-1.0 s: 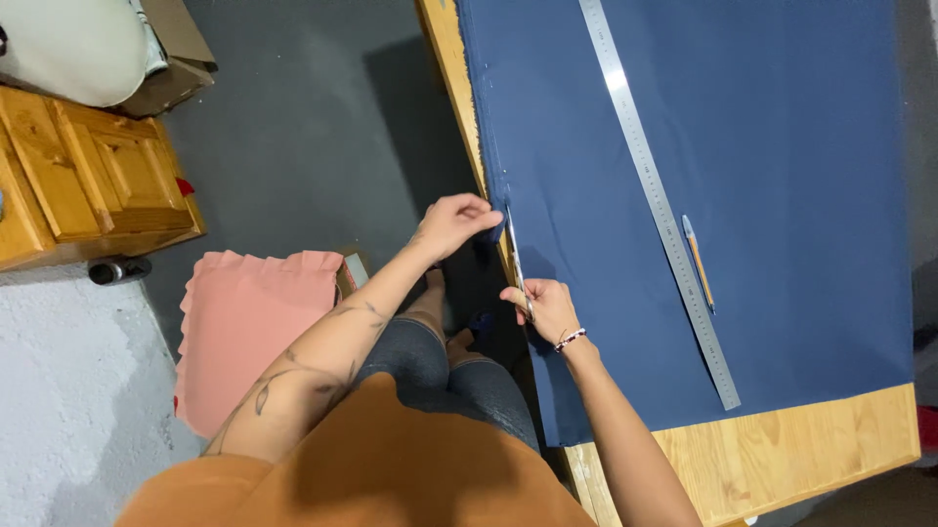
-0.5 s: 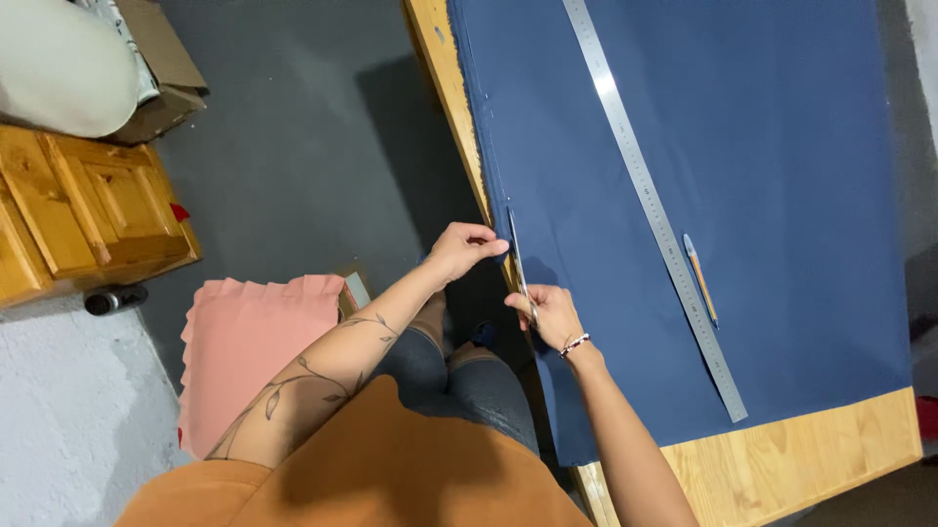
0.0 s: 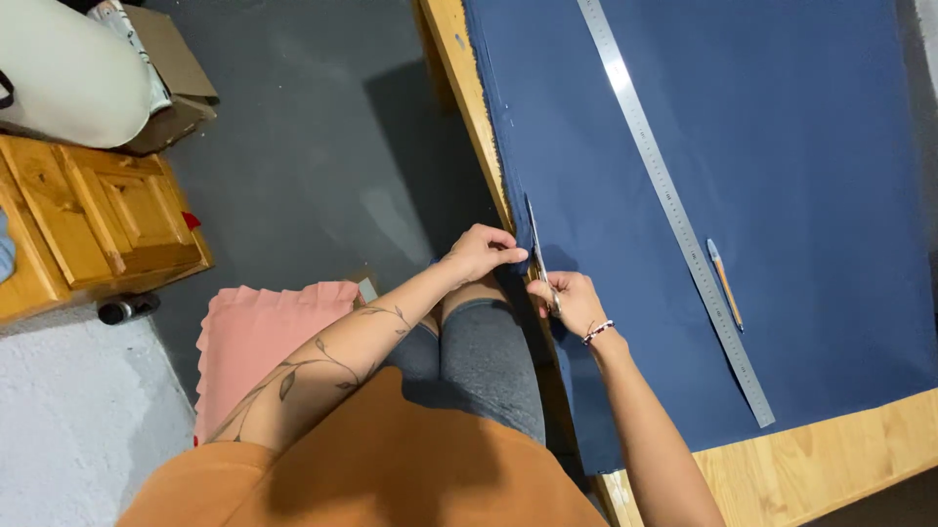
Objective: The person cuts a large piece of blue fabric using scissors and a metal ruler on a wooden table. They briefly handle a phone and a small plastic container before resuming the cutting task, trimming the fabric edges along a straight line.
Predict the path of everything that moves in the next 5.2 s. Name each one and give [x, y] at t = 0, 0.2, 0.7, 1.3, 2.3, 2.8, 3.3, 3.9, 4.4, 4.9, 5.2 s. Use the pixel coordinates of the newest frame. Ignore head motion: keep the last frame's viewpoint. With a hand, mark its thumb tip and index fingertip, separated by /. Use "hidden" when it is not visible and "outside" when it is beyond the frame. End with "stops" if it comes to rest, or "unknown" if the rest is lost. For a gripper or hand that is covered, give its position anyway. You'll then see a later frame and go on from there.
metal scissors: [541, 263] [542, 264] [537, 245] [532, 227] [526, 201] [526, 202] [527, 199] [522, 188] [511, 161] [514, 167] [512, 143]
narrow blue fabric strip: [522, 253] [520, 249] [516, 240] [512, 228] [511, 216] [509, 215] [500, 167] [498, 168] [496, 163] [490, 136] [490, 129]
left hand: [527, 256]/[520, 249] [525, 257]/[518, 249] [518, 259]/[512, 249] [509, 258]/[508, 251] [509, 261]/[506, 255] [505, 257]/[501, 251] [506, 150]/[499, 150] [501, 153]/[499, 151] [501, 150]/[500, 149] [503, 113]/[489, 114] [497, 113]/[491, 120]
right hand: [523, 282]/[545, 312] [522, 282]/[551, 311] [518, 267]/[548, 292] [513, 246]/[542, 274] [507, 220]/[532, 252] [504, 224]/[537, 252] [508, 224]/[540, 250] [500, 212]/[532, 239] [491, 183]/[518, 216] [497, 189]/[522, 221] [500, 160]/[516, 201]

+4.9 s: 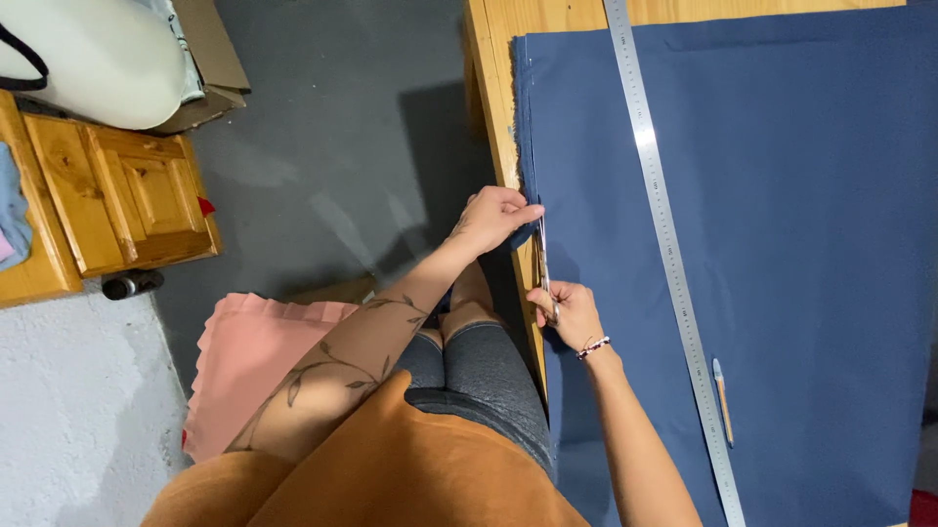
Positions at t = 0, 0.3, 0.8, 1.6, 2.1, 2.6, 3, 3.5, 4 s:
metal scissors: [544, 268] [546, 249] [543, 247] [541, 226] [540, 204] [540, 181] [538, 178] [538, 152] [546, 155]
narrow blue fabric strip: [525, 228] [526, 224] [525, 221] [523, 215] [524, 203] [521, 191] [518, 181] [520, 134] [522, 134]
left hand: [541, 212]/[527, 204] [536, 213]/[528, 215] [532, 208]/[526, 212] [528, 213]/[525, 214] [526, 210]/[524, 212] [519, 213]/[519, 215] [519, 209]/[516, 208] [532, 149]/[523, 153] [526, 147]/[516, 150]
right hand: [524, 288]/[542, 321] [532, 265]/[540, 302] [521, 264]/[543, 299] [518, 242]/[539, 281] [516, 219]/[536, 258] [515, 192]/[534, 234] [512, 196]/[535, 235] [520, 170]/[535, 215] [523, 173]/[542, 207]

